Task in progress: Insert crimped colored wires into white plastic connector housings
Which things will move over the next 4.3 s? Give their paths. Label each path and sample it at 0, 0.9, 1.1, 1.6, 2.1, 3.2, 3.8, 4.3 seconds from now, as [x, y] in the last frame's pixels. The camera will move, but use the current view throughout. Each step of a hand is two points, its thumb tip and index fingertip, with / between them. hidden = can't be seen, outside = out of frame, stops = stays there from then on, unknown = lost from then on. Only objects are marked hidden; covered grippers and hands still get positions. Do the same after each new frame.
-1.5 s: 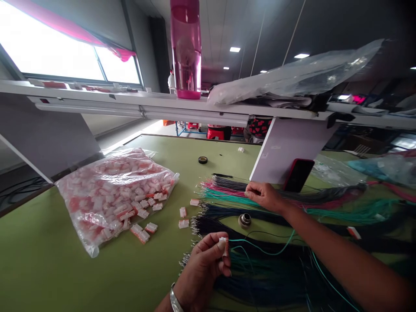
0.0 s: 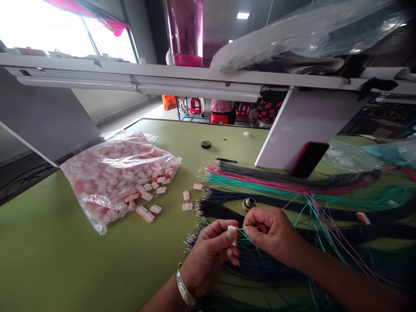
white and orange connector housing: [233, 235] [237, 241] [239, 245] [236, 241] [236, 242] [228, 229] [232, 229] [236, 232]
teal crimped wire: [257, 252] [259, 257] hidden hidden hidden [276, 243] [271, 245] [255, 244]
pink crimped wire: [286, 206] [288, 208] [288, 208] [286, 208] [289, 207] [263, 205] [248, 221] [273, 202]
gray crimped wire: hidden hidden hidden hidden hidden [252, 168] [250, 211] [250, 230]
left hand: [237, 231]/[238, 226] [243, 237]/[243, 236] [244, 239]/[245, 238] [242, 237]/[243, 236] [240, 235]/[240, 234] [231, 223]/[233, 221] [234, 225]/[235, 221] [240, 228]/[240, 225]
right hand: [246, 229]/[249, 236] [247, 235]/[255, 244] [247, 235]/[253, 246] [250, 235]/[255, 246] [249, 238]/[255, 249] [252, 168]/[251, 170] [255, 215]/[253, 219] [256, 233]/[260, 240]

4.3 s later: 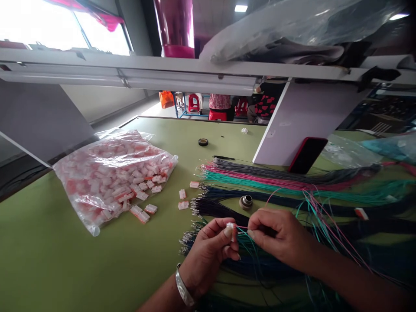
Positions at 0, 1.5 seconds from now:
white and orange connector housing: [231, 231] [253, 242]
teal crimped wire: [250, 243] [278, 266]
pink crimped wire: [269, 199] [288, 203]
gray crimped wire: [246, 229] [261, 241]
left hand: [235, 227]/[235, 223] [260, 240]/[256, 239]
right hand: [252, 231]/[255, 239] [267, 242]/[272, 251]

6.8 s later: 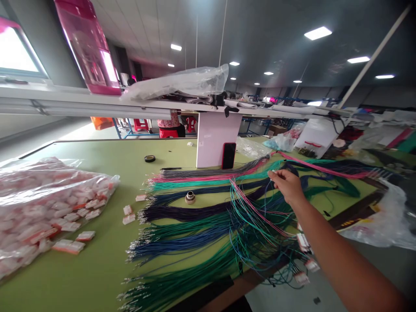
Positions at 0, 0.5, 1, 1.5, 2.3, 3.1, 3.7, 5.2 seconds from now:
white and orange connector housing: [271, 174] [273, 180] [291, 189] [299, 196] [319, 198] [305, 192] hidden [297, 189]
bunch of wired connectors: [265, 228] [265, 228] [265, 228] [265, 228] [271, 202] [263, 200] [274, 202] [274, 208]
right hand: [268, 171]/[274, 178] [272, 178]/[273, 178] [291, 185]/[290, 187] [299, 191]/[299, 196] [320, 194]/[316, 198] [305, 189]/[303, 192] [280, 201]/[281, 200] [301, 187]/[298, 190]

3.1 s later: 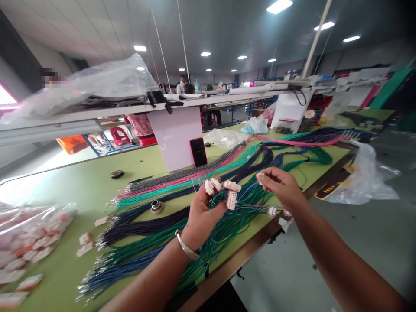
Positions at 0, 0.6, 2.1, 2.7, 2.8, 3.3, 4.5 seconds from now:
white and orange connector housing: [260, 179] hidden [255, 176] [250, 173] hidden hidden hidden
bunch of wired connectors: [225, 196] [236, 195] [240, 200] [241, 219] [229, 216] stops
left hand: [230, 202]/[222, 181] [235, 199]/[237, 184] [235, 210]/[236, 199] [271, 262]/[259, 212] [275, 282]/[266, 216] [119, 293]/[120, 262] outside
right hand: [258, 176]/[259, 179] [238, 194]/[239, 192] [257, 173]/[257, 177] [247, 169]/[247, 168] [249, 173]/[249, 172] [212, 200]/[211, 199] [148, 286]/[142, 301]

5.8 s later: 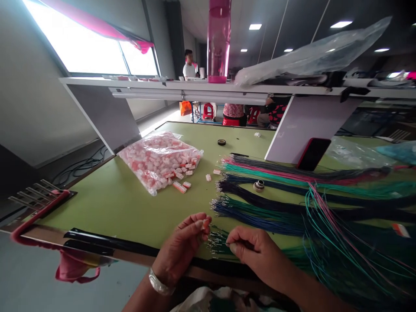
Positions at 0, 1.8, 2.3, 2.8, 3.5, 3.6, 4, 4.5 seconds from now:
white and orange connector housing: [205, 225] hidden hidden hidden [230, 239] stops
dark green crimped wire: [226, 244] hidden hidden [243, 237] [238, 243] [238, 243] [238, 244] [238, 247]

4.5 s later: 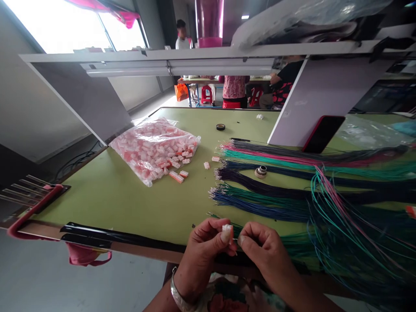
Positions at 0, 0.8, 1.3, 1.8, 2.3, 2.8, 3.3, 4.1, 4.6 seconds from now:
white and orange connector housing: [228, 233] [230, 237] [229, 236] [229, 239] [216, 228] [217, 230] [219, 231] [227, 236] [228, 236]
blue crimped wire: hidden hidden hidden hidden hidden [251, 209] [242, 210] [235, 239] [235, 240]
left hand: [232, 232]/[230, 227] [232, 234]/[230, 234] [231, 233]/[229, 233] [231, 236]/[229, 237] [217, 225]/[219, 223] [219, 227]/[220, 226] [220, 228]/[223, 225] [226, 232]/[229, 227] [228, 232]/[230, 228]
right hand: [238, 237]/[245, 251] [238, 242]/[242, 254] [238, 241]/[240, 255] [235, 246]/[239, 260] [250, 208]/[248, 210] [256, 206]/[256, 213] [247, 213]/[245, 215] [242, 238]/[244, 250] [239, 236]/[242, 250]

